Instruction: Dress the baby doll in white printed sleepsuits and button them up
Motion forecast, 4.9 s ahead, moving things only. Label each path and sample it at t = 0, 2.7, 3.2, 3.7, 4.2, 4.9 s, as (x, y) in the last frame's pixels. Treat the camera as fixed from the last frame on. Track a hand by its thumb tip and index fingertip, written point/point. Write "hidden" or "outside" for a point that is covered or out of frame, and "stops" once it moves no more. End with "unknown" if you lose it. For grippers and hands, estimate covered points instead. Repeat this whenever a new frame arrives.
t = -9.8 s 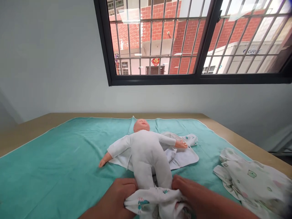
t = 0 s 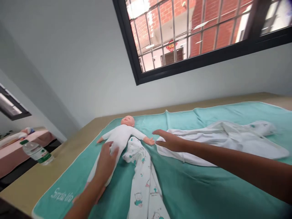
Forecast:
white baby top with green print: hidden hidden outside outside outside (237, 194)

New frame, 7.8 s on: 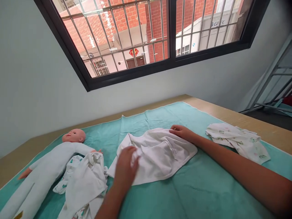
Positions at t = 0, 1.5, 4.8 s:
white baby top with green print: (154, 155) (161, 152) (183, 151)
left hand: (137, 159)/(137, 151) (152, 171)/(150, 177) (152, 154)/(150, 157)
right hand: (169, 130)/(171, 133) (172, 133)/(177, 138) (158, 114)/(159, 117)

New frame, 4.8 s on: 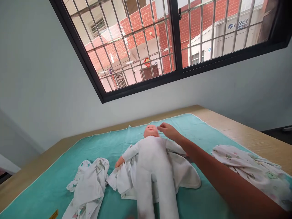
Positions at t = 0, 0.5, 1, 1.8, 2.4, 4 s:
baby doll with white cloth body: (153, 161) (151, 166) (152, 165) (150, 164) (153, 165) (152, 180)
white baby top with green print: (176, 173) (176, 173) (131, 179) (129, 176) (126, 176) (126, 169)
right hand: (156, 129)/(157, 132) (139, 151)/(136, 146) (138, 149)/(136, 145) (129, 153)/(128, 147) (133, 149)/(132, 147) (133, 149)/(134, 152)

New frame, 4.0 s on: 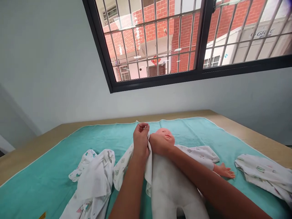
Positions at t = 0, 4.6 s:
baby doll with white cloth body: (171, 182) (156, 169)
left hand: (148, 125)/(146, 125) (191, 170)/(192, 164)
right hand: (147, 146)/(149, 149) (182, 158)/(183, 158)

